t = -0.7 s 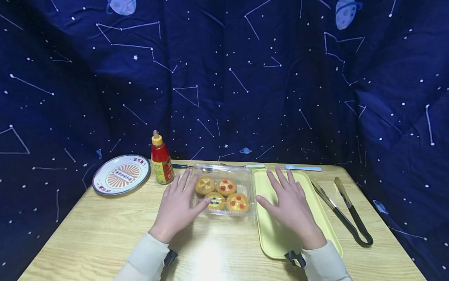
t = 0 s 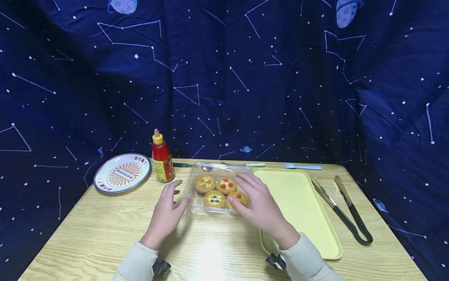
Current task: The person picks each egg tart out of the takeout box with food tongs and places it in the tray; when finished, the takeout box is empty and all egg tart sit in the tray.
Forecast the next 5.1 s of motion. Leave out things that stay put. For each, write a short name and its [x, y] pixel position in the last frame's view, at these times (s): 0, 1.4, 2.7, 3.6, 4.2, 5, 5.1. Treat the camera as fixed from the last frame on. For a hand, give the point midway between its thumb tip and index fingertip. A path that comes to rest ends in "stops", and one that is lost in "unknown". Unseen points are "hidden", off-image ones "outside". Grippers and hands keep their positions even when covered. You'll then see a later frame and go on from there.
clear plastic takeout box lid: [220, 185] [222, 184] [221, 184] [219, 183] [219, 180] [220, 174] [219, 173]
left hand: [191, 186] [191, 190] [191, 193] [192, 199] stops
right hand: [235, 187] [196, 192] [196, 197] [216, 195] [234, 196] [244, 188] [243, 184]

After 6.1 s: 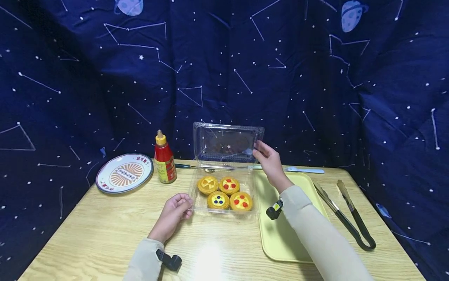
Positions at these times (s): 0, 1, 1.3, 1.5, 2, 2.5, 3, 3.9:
metal food tongs with black handle: [346, 212] [346, 212] [346, 212] [346, 212] [346, 212] [346, 212] [344, 210] [347, 201]
right hand: [260, 145] [271, 157] [279, 164] [287, 168] [315, 184] [340, 195] [346, 202] [347, 194]

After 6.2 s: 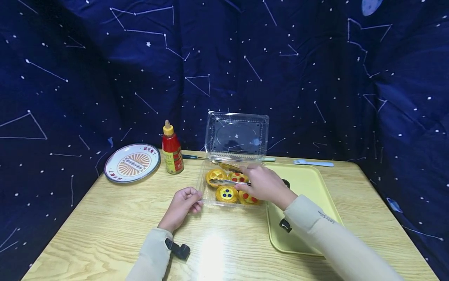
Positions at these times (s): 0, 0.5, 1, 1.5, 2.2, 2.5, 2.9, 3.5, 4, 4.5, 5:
metal food tongs with black handle: [245, 177] [240, 179] [241, 173] [259, 170] [300, 172] [310, 176] [309, 180] [309, 182] [311, 177] [294, 176] [275, 179]
egg tart with yellow fruit pieces: [216, 178] [217, 177] [217, 172] [232, 167] [272, 165] [282, 167] [282, 173] [283, 175] stops
right hand: [242, 176] [238, 180] [240, 173] [257, 170] [299, 172] [308, 174] [307, 180] [307, 181] [307, 176] [292, 174] [273, 177]

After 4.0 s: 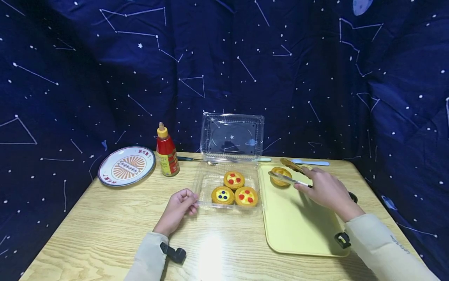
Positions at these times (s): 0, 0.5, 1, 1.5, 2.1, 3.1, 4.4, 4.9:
metal food tongs with black handle: [306, 177] [289, 176] [270, 179] [262, 179] [261, 181] [264, 177] [323, 178] [330, 184]
egg tart with red berries: [234, 180] [234, 180] [234, 180] [234, 180] [233, 180] [236, 173] [295, 167] [303, 174]
right hand: [302, 176] [287, 174] [268, 178] [259, 180] [257, 182] [260, 178] [321, 177] [328, 183]

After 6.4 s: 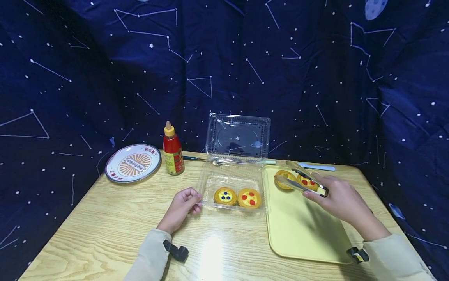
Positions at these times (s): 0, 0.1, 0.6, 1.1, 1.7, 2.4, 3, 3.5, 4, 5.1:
metal food tongs with black handle: [316, 183] [308, 184] [278, 187] [260, 193] [254, 193] [252, 193] [267, 185] [299, 183] [322, 190] [320, 212]
egg tart with blueberries: [225, 197] [225, 197] [225, 197] [225, 197] [225, 197] [224, 194] [238, 179] [268, 173] [290, 178] [288, 204]
right hand: [311, 183] [305, 183] [275, 187] [256, 192] [250, 192] [248, 194] [264, 184] [295, 181] [316, 188] [314, 209]

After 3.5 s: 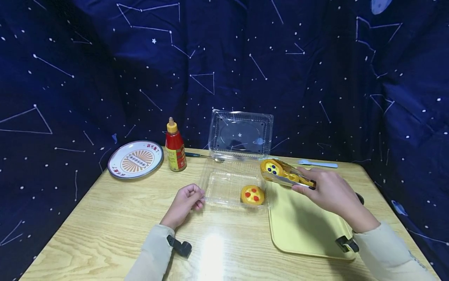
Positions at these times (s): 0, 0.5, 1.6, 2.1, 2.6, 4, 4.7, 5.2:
metal food tongs with black handle: [302, 180] [325, 187] [323, 209] [327, 199] [293, 192] [266, 191] stops
egg tart with blueberries: [272, 169] [293, 175] [291, 201] [291, 201] [291, 201] hidden hidden hidden
egg tart with red berries: [252, 196] [252, 196] [252, 196] [252, 196] [252, 196] [247, 192] [242, 191] [242, 192]
right hand: [298, 178] [320, 185] [316, 206] [319, 196] [290, 189] [262, 191] [265, 191] [264, 193]

